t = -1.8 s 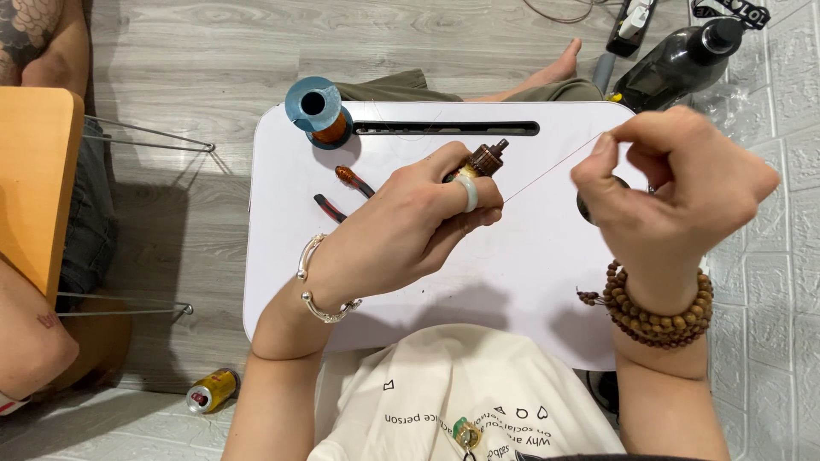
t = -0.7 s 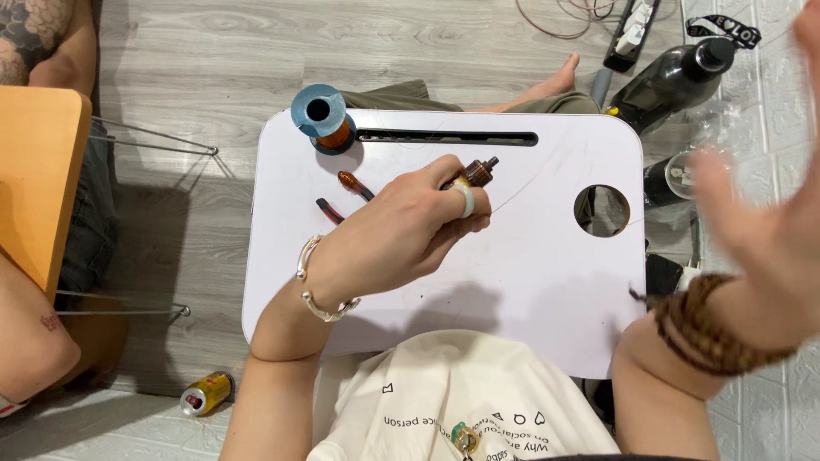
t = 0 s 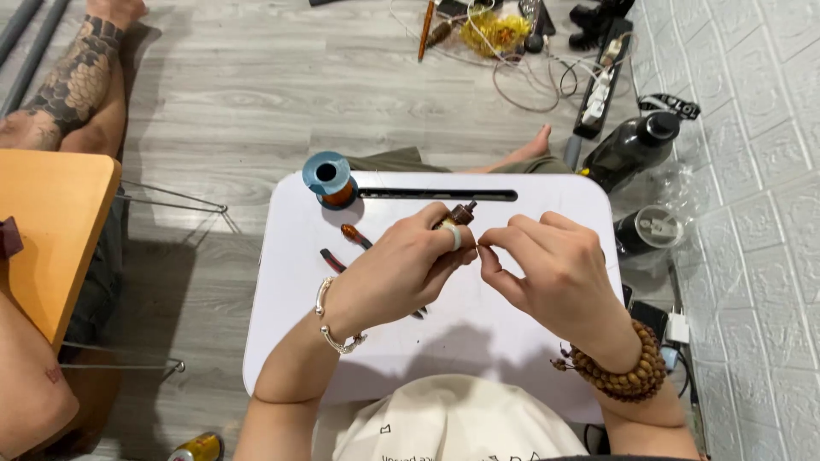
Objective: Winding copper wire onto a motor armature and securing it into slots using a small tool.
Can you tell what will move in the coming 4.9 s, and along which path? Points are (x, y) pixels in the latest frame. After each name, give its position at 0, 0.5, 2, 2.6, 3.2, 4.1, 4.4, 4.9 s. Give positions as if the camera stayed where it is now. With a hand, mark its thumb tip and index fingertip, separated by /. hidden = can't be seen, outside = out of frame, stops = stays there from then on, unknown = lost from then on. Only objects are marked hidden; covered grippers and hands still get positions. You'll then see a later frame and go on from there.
motor armature: (447, 225) (450, 239) (456, 247) (455, 251) (456, 254) (452, 250) (450, 249) (460, 247)
thin copper wire strand: (478, 246) (511, 220) (518, 261) (522, 234) (509, 226) (513, 230) stops
left hand: (465, 258)/(465, 259) (474, 242)/(485, 227) (476, 247)/(486, 254) (478, 251)/(472, 266) (480, 253)/(480, 266) (473, 247)/(482, 251) (473, 245)/(480, 249) (475, 244)/(491, 252)
right hand: (486, 241)/(483, 243) (529, 207)/(518, 211) (525, 204)/(519, 210) (520, 221)/(526, 223) (510, 239)/(508, 241) (501, 243)/(493, 252) (505, 243)/(485, 244) (505, 245)/(488, 246)

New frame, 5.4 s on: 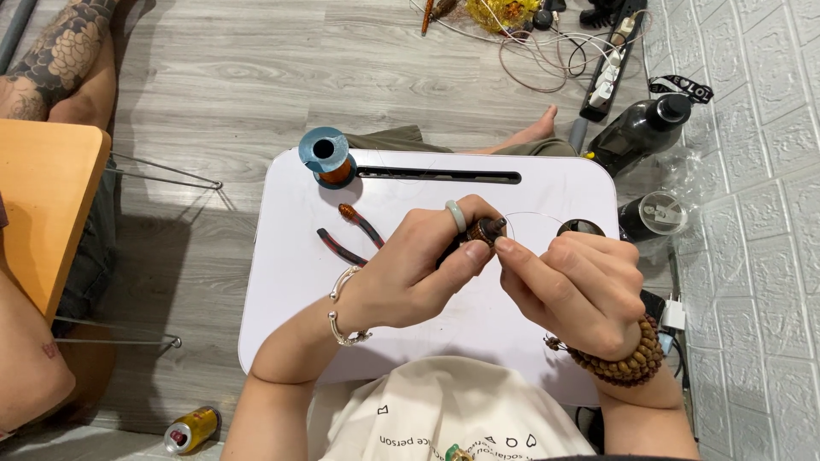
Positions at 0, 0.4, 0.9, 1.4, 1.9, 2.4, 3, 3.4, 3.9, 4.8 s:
motor armature: (466, 238) (463, 237) (465, 235) (461, 232) (463, 226) (461, 225) (461, 221) (460, 220) (462, 221) (473, 265)
thin copper wire strand: (524, 214) (521, 215) (481, 298) (517, 233) (510, 237) (511, 219) (507, 227) (510, 228) (512, 228) (561, 241)
left hand: (480, 238)/(496, 247) (479, 234)/(494, 247) (481, 239)/(493, 250) (477, 233)/(493, 243) (478, 223)/(497, 238) (482, 220)/(496, 235) (480, 218)/(494, 228) (479, 215)/(496, 222) (471, 224)/(496, 224) (496, 275)/(515, 263)
right hand: (512, 239)/(496, 241) (513, 239)/(511, 236) (493, 269)/(497, 263) (492, 260)/(483, 258) (486, 259)/(475, 265) (496, 260)/(467, 260) (495, 262)/(461, 259) (494, 263)/(458, 261) (489, 259)/(459, 257) (592, 219)/(596, 216)

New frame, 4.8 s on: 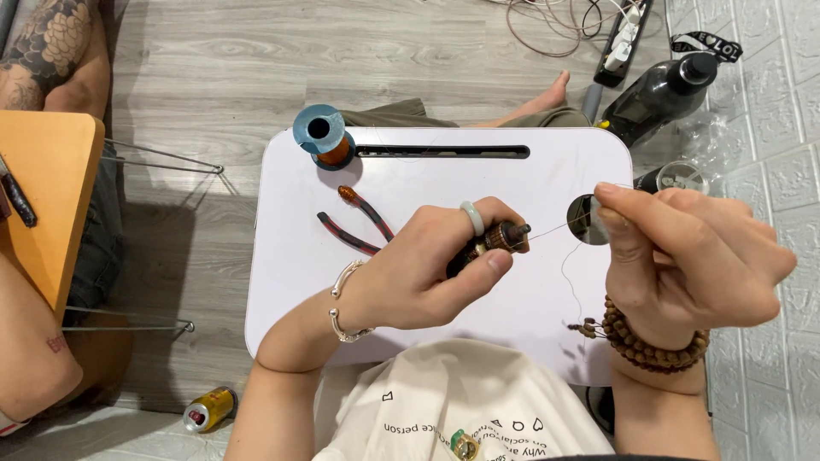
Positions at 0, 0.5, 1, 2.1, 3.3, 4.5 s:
motor armature: (475, 250) (480, 258) (476, 252) (453, 199) (468, 211) (433, 203)
thin copper wire strand: (571, 222) (571, 221) (567, 206) (508, 211) (492, 228) (449, 226)
left hand: (500, 260)/(521, 247) (492, 275)/(525, 257) (501, 261)/(523, 257) (475, 204)/(499, 188) (473, 225)/(506, 203) (435, 167)/(455, 141)
right hand: (607, 196)/(612, 193) (601, 189)/(611, 184) (589, 173)/(597, 171) (526, 232)/(525, 229) (506, 242)/(490, 235) (465, 255)/(462, 235)

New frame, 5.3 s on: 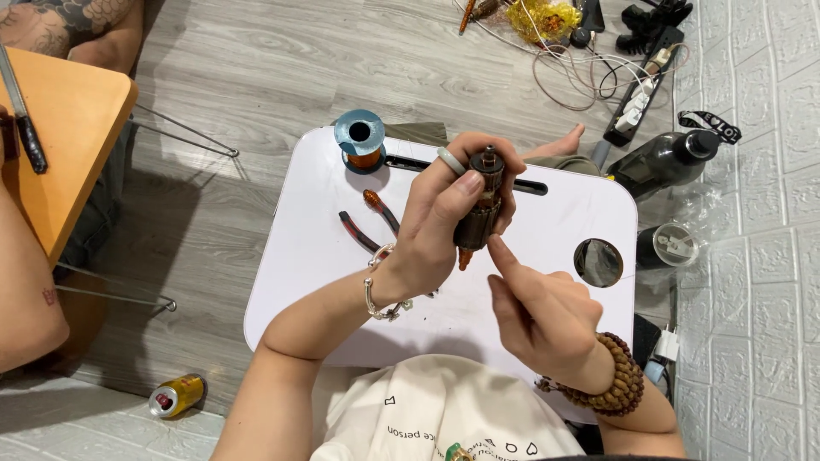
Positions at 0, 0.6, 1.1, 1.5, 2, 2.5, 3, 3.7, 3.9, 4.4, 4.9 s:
motor armature: (480, 214) (473, 206) (456, 198) (449, 190) (435, 187) (449, 198) (462, 197) (445, 183) (432, 177) stops
thin copper wire strand: (492, 233) (479, 239) (461, 244) (455, 244) (436, 243) (437, 246) (487, 213) (434, 251) (433, 251) (460, 255) (461, 245)
left hand: (478, 183)/(512, 158) (472, 174)/(508, 151) (451, 162)/(485, 138) (431, 154)/(462, 124) (410, 149)/(443, 120) (424, 162)/(457, 131) (449, 158)/(481, 131) (425, 143)/(457, 116) (406, 139)/(438, 110) stops
right hand: (497, 273)/(498, 242) (492, 273)/(484, 251) (474, 280)/(466, 260) (470, 282)/(460, 265) (454, 285)/(448, 283) (448, 270)/(439, 256) (490, 217)/(490, 230) (433, 291)/(431, 281) (433, 300)/(430, 291) (470, 287)/(466, 281) (482, 275)/(474, 265)

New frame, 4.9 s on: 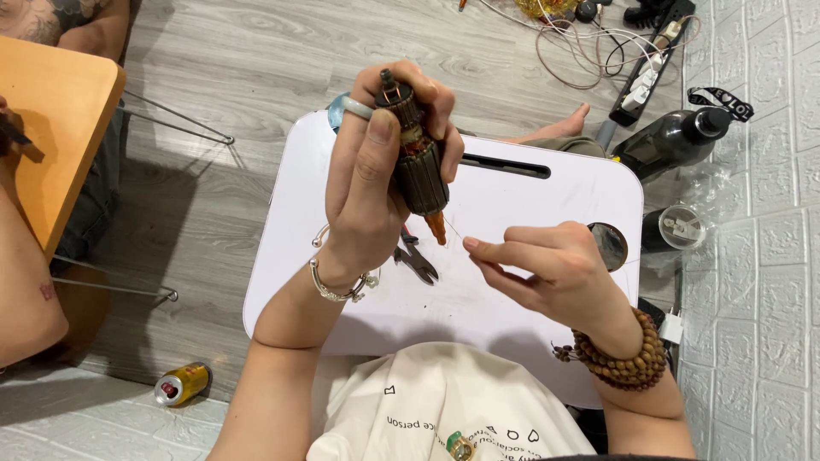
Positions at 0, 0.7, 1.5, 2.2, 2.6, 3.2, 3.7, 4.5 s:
motor armature: (418, 164) (463, 187) (470, 157) (459, 149) (459, 162) (456, 162) (461, 160) (484, 150)
thin copper wire strand: (456, 232) (440, 239) (449, 228) (485, 202) (482, 209) (480, 210) (487, 203) (512, 191)
left hand: (393, 122)/(427, 91) (434, 174)/(452, 123) (496, 180)/(508, 144) (468, 103)/(500, 73) (465, 104)/(501, 62) (493, 140)/(505, 63) (482, 119)/(496, 72) (497, 130)/(507, 71)
right hand: (480, 262)/(472, 252) (437, 261)/(437, 252) (477, 261)/(463, 255) (512, 212)/(513, 201) (508, 215)/(511, 205) (505, 215)/(509, 210) (514, 208)/(518, 200) (543, 192)/(552, 186)

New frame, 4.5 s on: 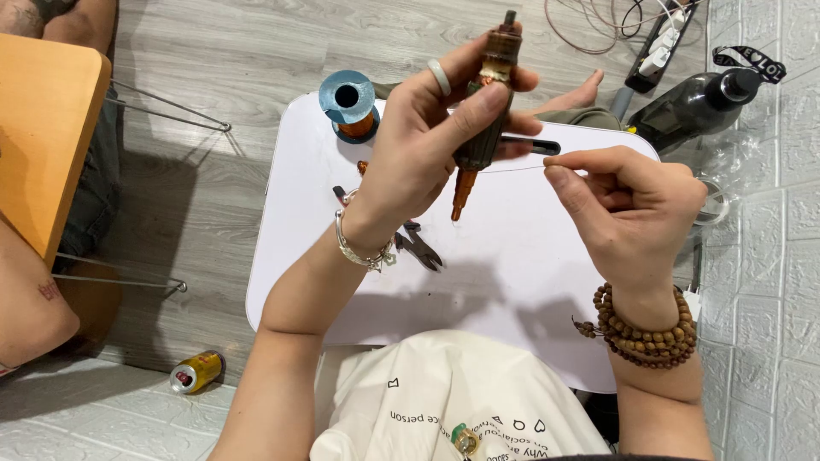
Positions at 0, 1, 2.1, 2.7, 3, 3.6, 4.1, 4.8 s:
motor armature: (483, 125) (519, 140) (493, 113) (532, 143) (536, 154) (531, 148) (541, 162) (538, 163)
thin copper wire strand: (516, 169) (565, 177) (523, 180) (552, 179) (558, 178) (553, 180) (568, 169) (557, 188)
left hand: (496, 102)/(507, 32) (509, 168)/(546, 64) (502, 137)/(518, 51) (500, 172)/(560, 95) (485, 195)/(576, 104) (488, 177)/(562, 99) (494, 196)/(580, 113) (498, 211)/(588, 96)
right hand: (551, 169)/(561, 162) (596, 169)/(614, 162) (558, 185)/(568, 179) (580, 176)/(596, 172) (584, 171)/(601, 167) (583, 183)/(599, 173) (588, 167)/(604, 163) (589, 184)/(605, 174)

